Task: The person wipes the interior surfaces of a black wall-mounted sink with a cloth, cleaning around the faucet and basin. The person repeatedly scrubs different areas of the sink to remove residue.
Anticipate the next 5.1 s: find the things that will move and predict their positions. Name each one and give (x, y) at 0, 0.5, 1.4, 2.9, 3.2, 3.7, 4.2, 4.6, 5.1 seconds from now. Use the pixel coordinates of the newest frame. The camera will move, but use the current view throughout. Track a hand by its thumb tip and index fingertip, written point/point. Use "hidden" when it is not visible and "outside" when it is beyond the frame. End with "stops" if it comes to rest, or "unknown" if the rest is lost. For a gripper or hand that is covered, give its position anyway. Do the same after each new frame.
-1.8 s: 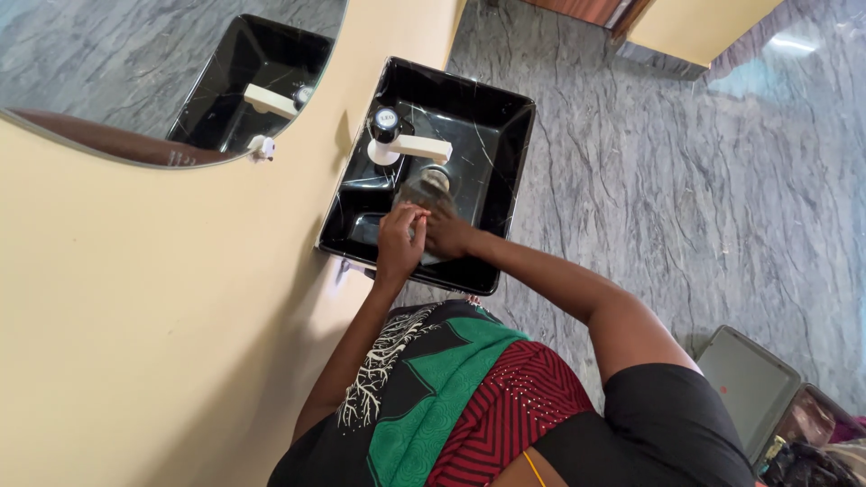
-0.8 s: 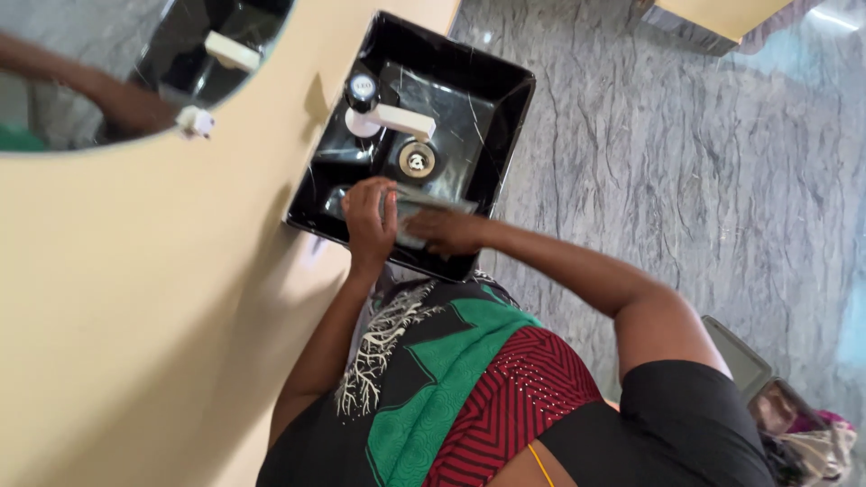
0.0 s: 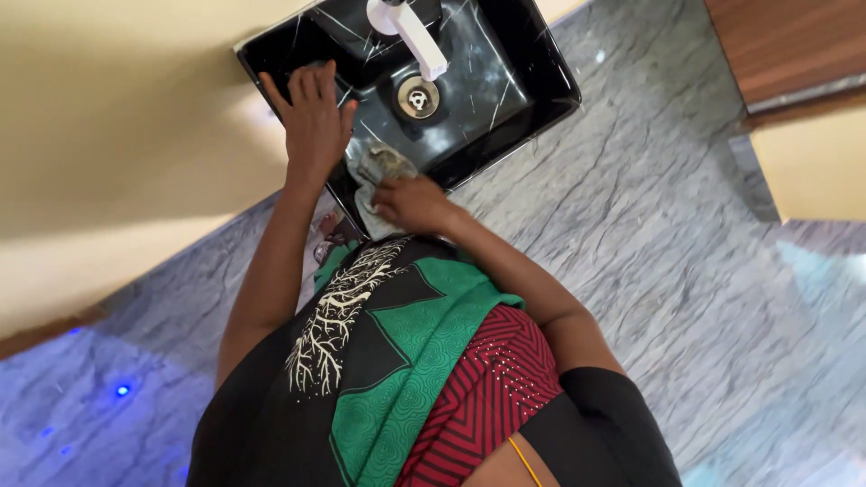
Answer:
grey checked cleaning cloth: (379, 179) (441, 86) (354, 106) (337, 135) (314, 102) (362, 131) (320, 74) (325, 71) (373, 167)
left hand: (354, 105)/(326, 66) (337, 91)/(322, 79) (295, 92)/(261, 81) (345, 175)/(299, 152) (340, 171)/(297, 156) (339, 126)/(291, 104) (351, 124)/(303, 101) (345, 122)/(315, 101) (302, 147)/(285, 119)
right hand: (382, 212)/(380, 203) (432, 131)/(433, 83) (337, 134)/(343, 95) (334, 178)/(338, 130) (279, 103)/(283, 59) (381, 184)/(359, 144) (341, 110)/(341, 85) (332, 106)/(338, 77) (377, 192)/(373, 156)

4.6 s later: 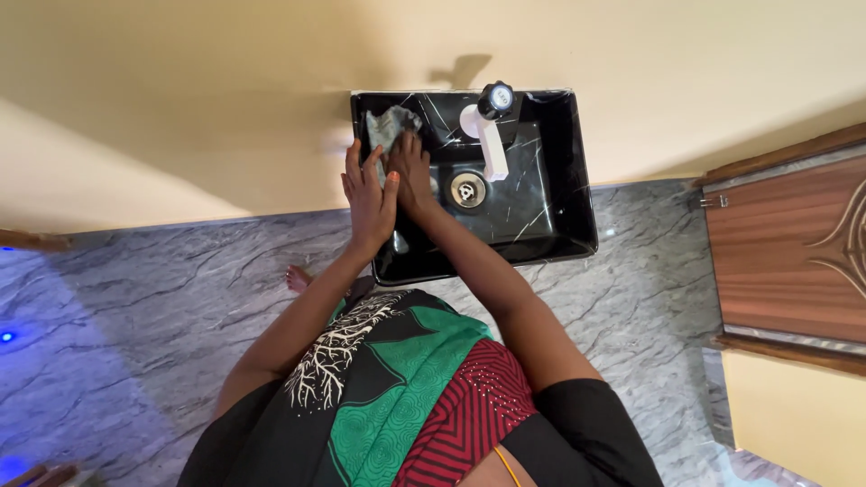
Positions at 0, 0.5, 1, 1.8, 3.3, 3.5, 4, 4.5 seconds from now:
grey checked cleaning cloth: (394, 131) (395, 219) (377, 161) (375, 121) (369, 109) (363, 131) (360, 206) (374, 123)
left hand: (395, 175)/(380, 149) (352, 177)/(349, 151) (337, 176)/(342, 153) (352, 130)/(342, 105) (374, 119)/(349, 90) (370, 152)/(345, 121) (369, 228)/(345, 195) (381, 136)/(358, 110)
right hand: (386, 158)/(401, 140) (389, 239)/(398, 210) (357, 148)/(368, 111) (345, 133)/(357, 97) (381, 109)/(375, 116) (375, 141)/(373, 149) (372, 230)/(377, 220) (379, 137)/(387, 131)

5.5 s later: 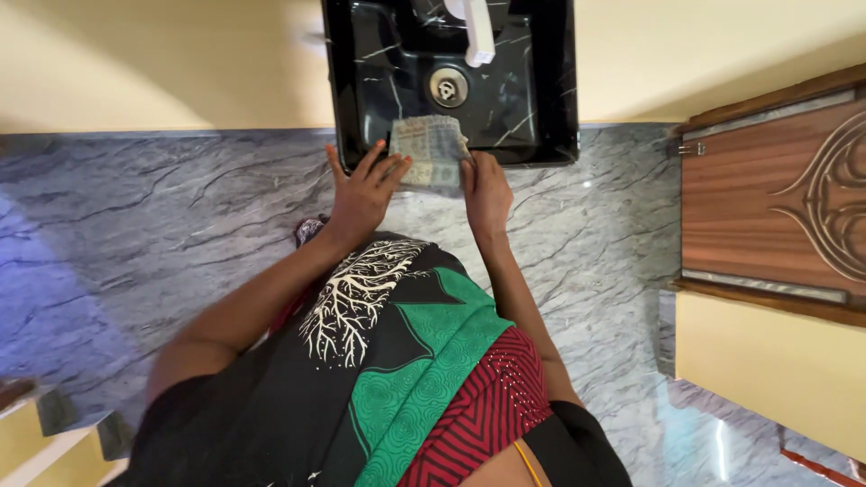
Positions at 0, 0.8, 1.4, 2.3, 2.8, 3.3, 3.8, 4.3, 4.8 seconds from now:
grey checked cleaning cloth: (429, 153) (469, 165) (396, 187) (507, 133) (509, 114) (450, 136) (419, 174) (432, 204) (441, 200)
left hand: (391, 184)/(407, 158) (434, 194)/(447, 169) (362, 221)/(374, 187) (484, 152)/(505, 125) (481, 145)/(499, 117) (416, 164)/(433, 138) (384, 201)/(402, 179) (388, 225)/(414, 213) (410, 223)/(430, 203)
right hand: (466, 163)/(470, 157) (460, 190)/(458, 170) (389, 218)/(379, 198) (489, 156)/(498, 134) (497, 137)/(500, 121) (433, 151)/(435, 143) (401, 191)/(438, 183) (415, 206)/(458, 210) (434, 205)/(481, 202)

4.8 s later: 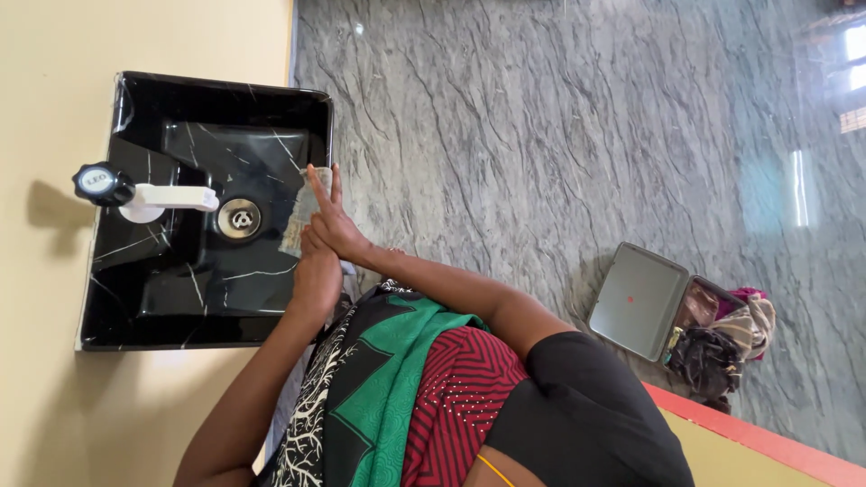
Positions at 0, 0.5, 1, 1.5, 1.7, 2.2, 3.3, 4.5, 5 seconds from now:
grey checked cleaning cloth: (309, 212) (310, 154) (319, 128) (304, 125) (275, 124) (223, 107) (219, 89) (190, 89) (183, 76)
left hand: (330, 248)/(313, 223) (333, 181)/(316, 160) (354, 179)/(331, 141) (364, 177)/(340, 130) (366, 178)/(341, 132) (362, 171)/(345, 123) (366, 176)/(346, 130) (369, 175)/(342, 132) (328, 168)/(324, 174)
right hand: (313, 221)/(314, 170) (328, 146)/(310, 98) (330, 117)/(301, 77) (289, 97)/(271, 74) (258, 97)/(246, 81) (204, 81)/(187, 52) (244, 79)/(222, 58) (187, 66)/(197, 56) (194, 73)/(156, 56)

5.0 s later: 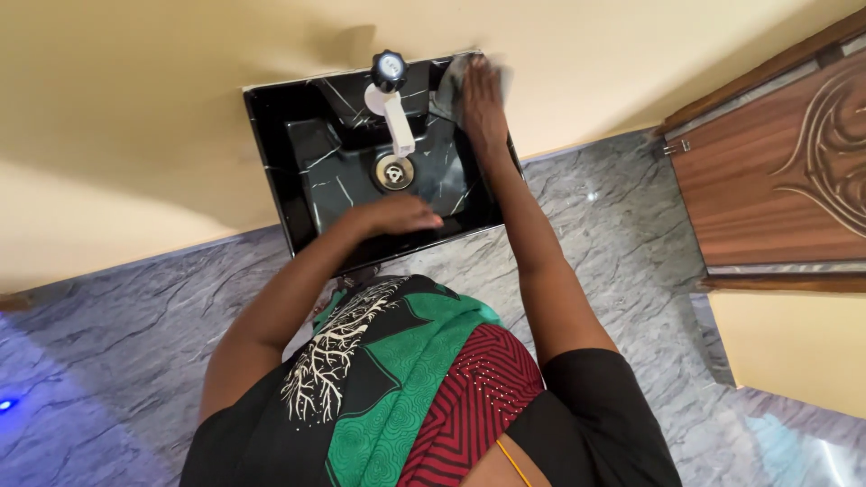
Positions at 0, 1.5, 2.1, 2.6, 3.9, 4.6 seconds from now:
grey checked cleaning cloth: (464, 89) (447, 74) (452, 93) (458, 175) (393, 231) (409, 162)
left hand: (438, 227)/(432, 224) (338, 148)/(337, 151) (341, 147)/(336, 151) (344, 145)/(341, 149) (344, 135)/(336, 143) (344, 130)/(335, 139)
right hand: (470, 96)/(471, 67) (455, 94)/(460, 63) (433, 108)/(423, 89) (459, 187)/(451, 158) (375, 250)/(382, 247) (379, 175)/(397, 141)

